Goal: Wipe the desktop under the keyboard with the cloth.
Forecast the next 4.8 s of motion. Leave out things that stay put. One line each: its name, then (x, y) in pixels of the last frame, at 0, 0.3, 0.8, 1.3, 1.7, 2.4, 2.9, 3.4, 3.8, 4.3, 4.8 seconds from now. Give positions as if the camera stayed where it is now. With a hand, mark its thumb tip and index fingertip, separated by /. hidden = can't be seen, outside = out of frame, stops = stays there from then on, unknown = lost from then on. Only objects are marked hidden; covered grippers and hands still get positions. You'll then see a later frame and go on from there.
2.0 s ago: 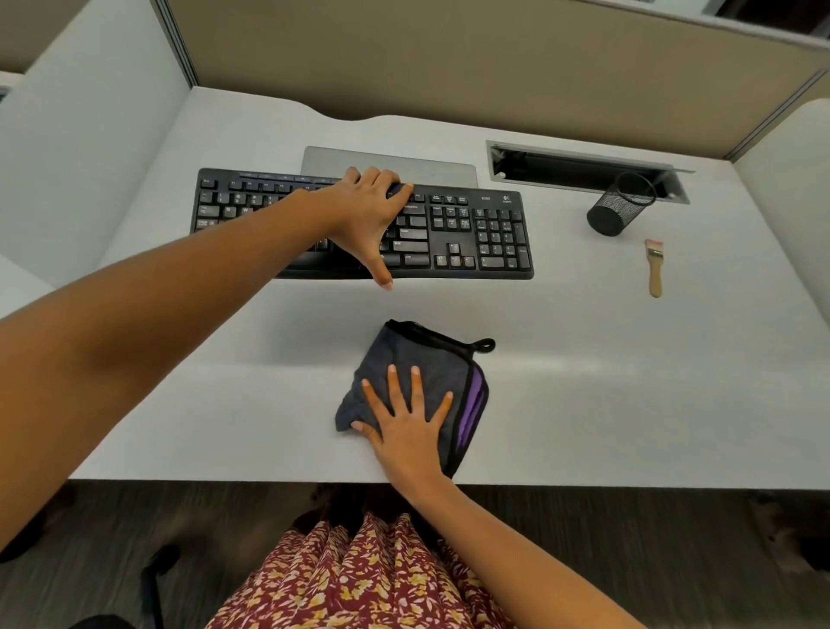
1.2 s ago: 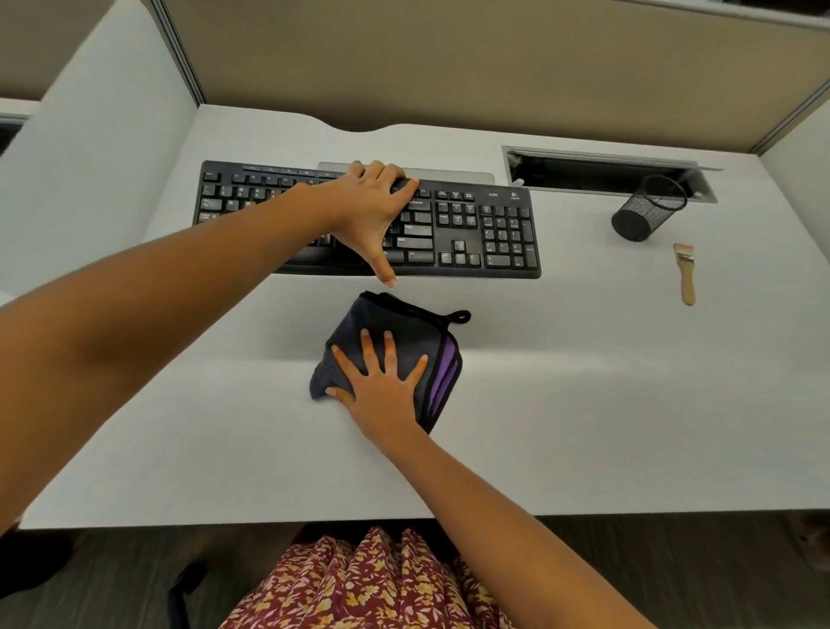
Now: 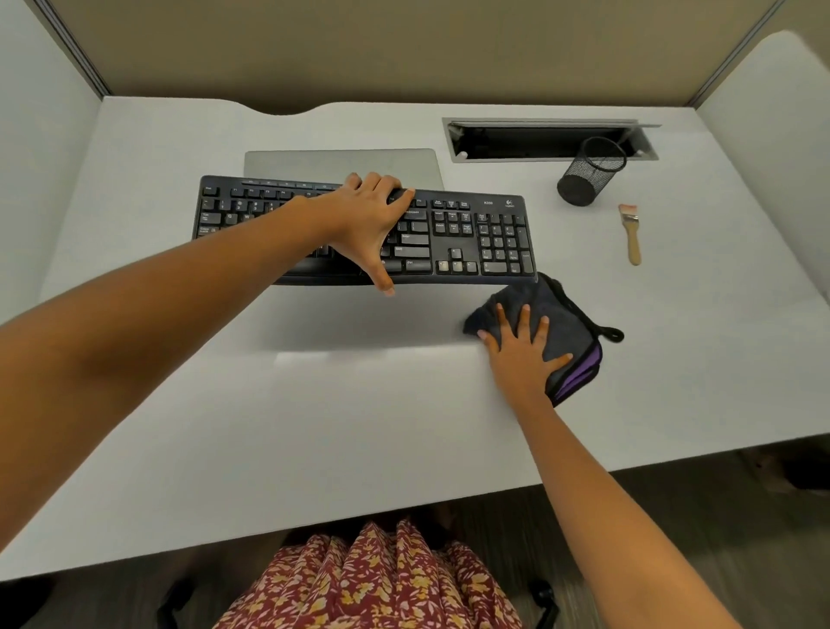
black keyboard: (363, 231) (386, 231) (388, 223) (368, 223) (384, 230) (360, 245) (346, 241) (361, 244) (383, 243) (417, 246) (425, 241)
gray and purple cloth: (542, 335) (535, 350) (491, 366) (500, 365) (498, 365) (501, 365) (503, 364) (551, 345) (595, 346) (581, 390) (592, 388)
left hand: (394, 290)/(410, 188) (413, 290)/(432, 187) (418, 285)/(438, 176) (403, 288)/(421, 174) (419, 295)/(440, 182) (392, 305)/(412, 194) (379, 302)/(398, 192) (394, 302)/(409, 196) (418, 299)/(432, 196) (449, 304)/(466, 201) (459, 296)/(471, 192)
right hand: (481, 336)/(504, 307) (479, 344)/(498, 323) (517, 312)/(481, 324) (563, 311)/(551, 326) (510, 344)/(532, 317) (422, 351)/(469, 321) (427, 356)/(465, 321) (490, 336)/(513, 305) (530, 340)/(554, 310) (512, 383)/(536, 354) (528, 372)/(551, 348)

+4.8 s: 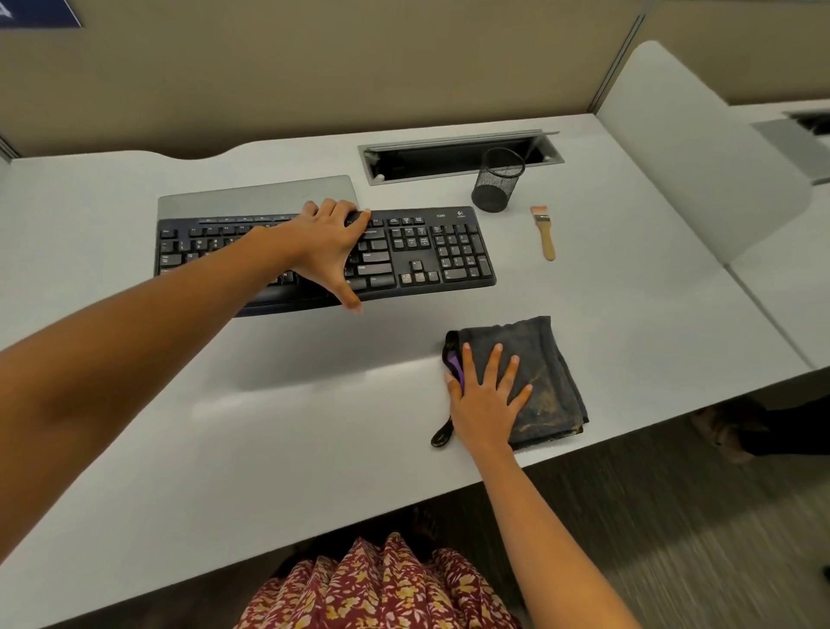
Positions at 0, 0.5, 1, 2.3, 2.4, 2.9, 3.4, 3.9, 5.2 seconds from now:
black keyboard: (324, 261) (325, 257) (338, 258) (278, 250) (274, 244) (255, 238) (267, 238) (244, 241) (243, 237)
gray and purple cloth: (515, 383) (547, 326) (551, 328) (481, 341) (491, 332) (501, 311) (419, 336) (418, 372) (432, 317)
left hand: (361, 309)/(366, 210) (366, 302)/(359, 205) (377, 305)/(372, 207) (318, 302)/(324, 197) (314, 296)/(316, 191) (302, 288)/(294, 184) (309, 285)/(302, 184) (290, 285)/(281, 186) (284, 284)/(278, 184)
right hand: (453, 375)/(475, 349) (486, 323)/(506, 295) (489, 333)/(507, 303) (419, 347)/(434, 316) (433, 328)/(448, 301) (444, 298)/(462, 273) (355, 344)/(360, 312) (370, 407)/(371, 377) (390, 303)/(412, 273)

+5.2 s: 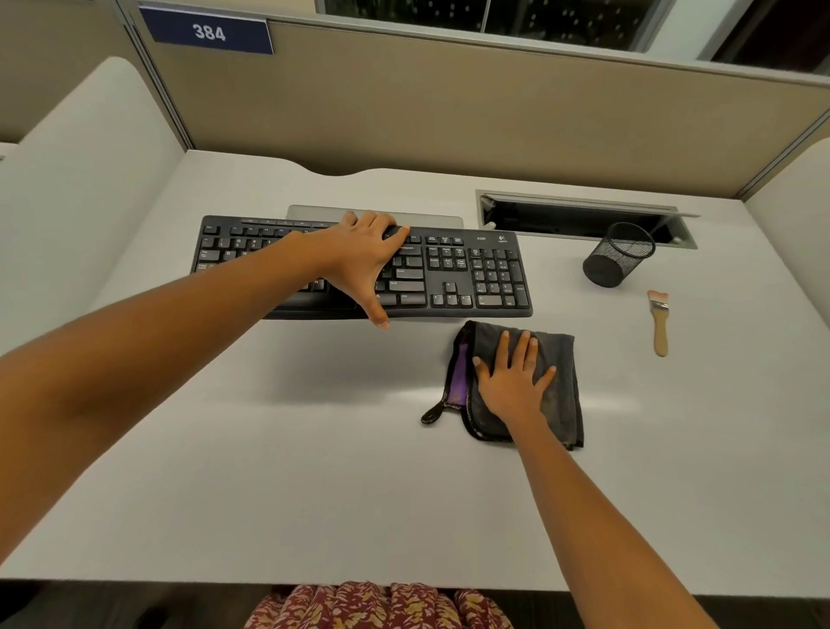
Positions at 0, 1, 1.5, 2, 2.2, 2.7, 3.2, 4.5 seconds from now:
black keyboard: (361, 268) (294, 254) (292, 266) (284, 285) (277, 292) (320, 319) (385, 329) (437, 356)
gray and purple cloth: (516, 385) (349, 374) (283, 388) (222, 434) (219, 464) (296, 512) (439, 520) (725, 468)
left hand: (385, 323)/(404, 224) (303, 310)/(336, 215) (296, 323)/(333, 229) (290, 343)/(324, 244) (288, 355)/(321, 253) (334, 382)/(364, 275) (410, 393)/(430, 284) (466, 412)/(475, 307)
right hand: (476, 358)/(505, 333) (304, 354)/(335, 325) (239, 371)/(270, 337) (164, 444)/(185, 395) (161, 491)/(175, 434) (242, 560)/(244, 494) (406, 571)/(390, 511) (670, 444)/(692, 412)

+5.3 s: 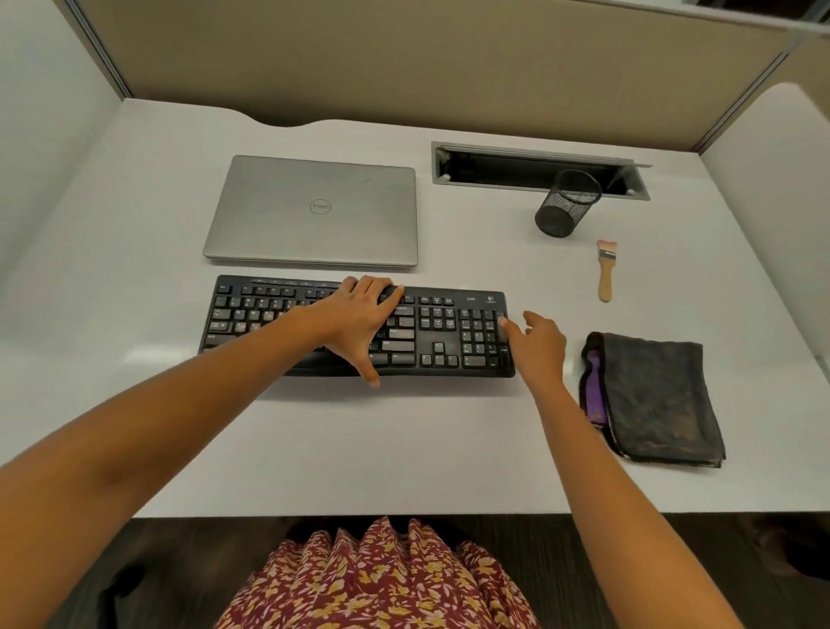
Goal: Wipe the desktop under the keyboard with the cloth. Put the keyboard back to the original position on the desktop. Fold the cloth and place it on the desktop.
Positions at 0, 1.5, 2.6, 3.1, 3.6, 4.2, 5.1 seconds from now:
black keyboard: (358, 327) (324, 349) (335, 349) (333, 346) (326, 345) (300, 349) (300, 349)
left hand: (381, 383)/(399, 284) (331, 402)/(355, 304) (216, 311)/(184, 319) (200, 309)/(182, 329) (237, 330)/(181, 312) (407, 340)/(394, 307) (539, 369)/(530, 349)
right hand: (505, 318)/(526, 314) (453, 344)/(452, 347) (456, 333)/(453, 343) (454, 330)/(449, 339) (466, 334)/(476, 328) (532, 374)/(539, 362) (630, 403)/(638, 395)

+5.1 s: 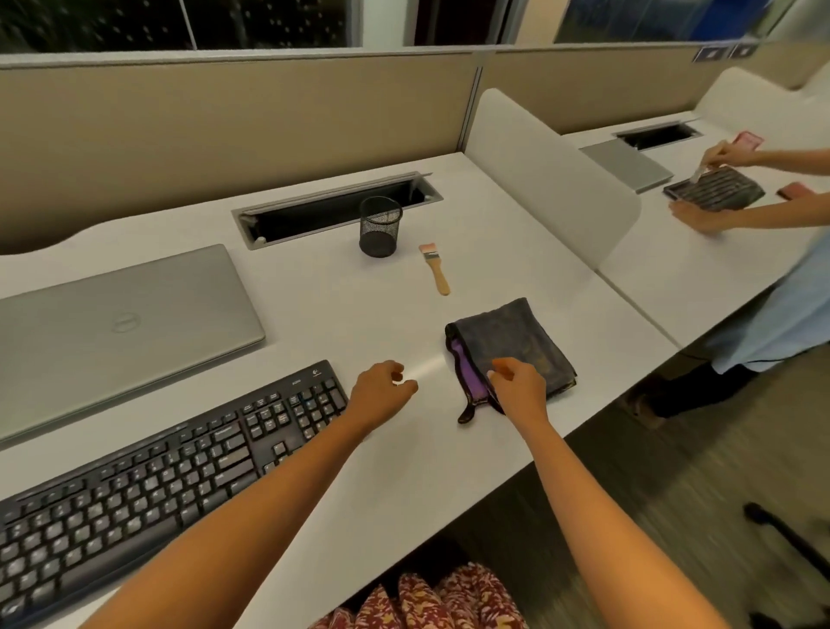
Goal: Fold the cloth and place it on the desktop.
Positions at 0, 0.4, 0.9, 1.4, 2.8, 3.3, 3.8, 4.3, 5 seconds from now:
gray and purple cloth: (510, 354) (510, 354) (510, 358) (511, 358) (528, 325) (532, 304) (528, 290) (523, 290) (521, 288)
left hand: (415, 382)/(401, 367) (446, 354)/(436, 351) (472, 334)/(448, 337) (476, 337)/(458, 345) (493, 311)/(472, 304) (497, 305)/(486, 291) (499, 286)/(481, 284) (490, 288)/(471, 282) (513, 300)/(483, 263)
right hand: (495, 371)/(498, 361) (534, 327)/(537, 320) (529, 318)/(540, 313) (526, 326)/(529, 324) (547, 291)/(535, 296) (553, 289)/(538, 277) (549, 276)/(541, 266) (547, 272)/(545, 263) (524, 280)/(516, 264)

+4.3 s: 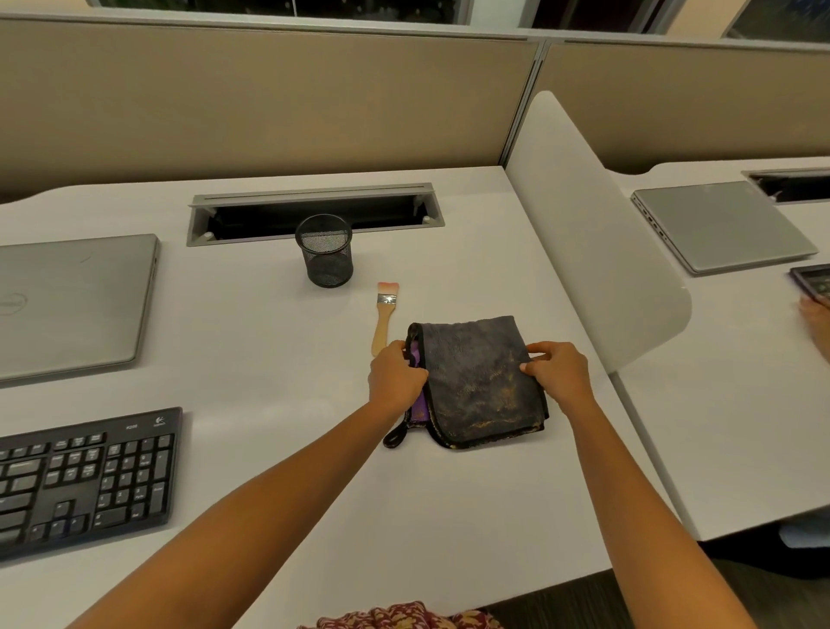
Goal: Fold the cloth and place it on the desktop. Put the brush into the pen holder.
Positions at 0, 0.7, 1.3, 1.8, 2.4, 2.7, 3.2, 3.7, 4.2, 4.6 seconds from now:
small wooden-handled brush: (384, 316) (384, 316) (384, 316) (384, 316) (384, 316) (384, 316) (385, 315) (383, 314) (376, 316) (358, 327)
left hand: (426, 368)/(411, 350) (454, 392)/(432, 331) (451, 404)/(424, 335) (448, 408)/(425, 336) (409, 421)/(386, 349) (357, 419)/(332, 350) (316, 392)/(292, 336) (330, 387)/(316, 338) (330, 384)/(319, 337) (333, 373)/(333, 330)
right hand: (523, 364)/(530, 348) (485, 366)/(487, 340) (470, 375)/(481, 339) (470, 374)/(488, 339) (405, 390)/(422, 364) (357, 369)/(374, 355) (358, 347)/(367, 340) (365, 343)/(372, 330) (367, 339)/(379, 325) (362, 353)/(369, 352)

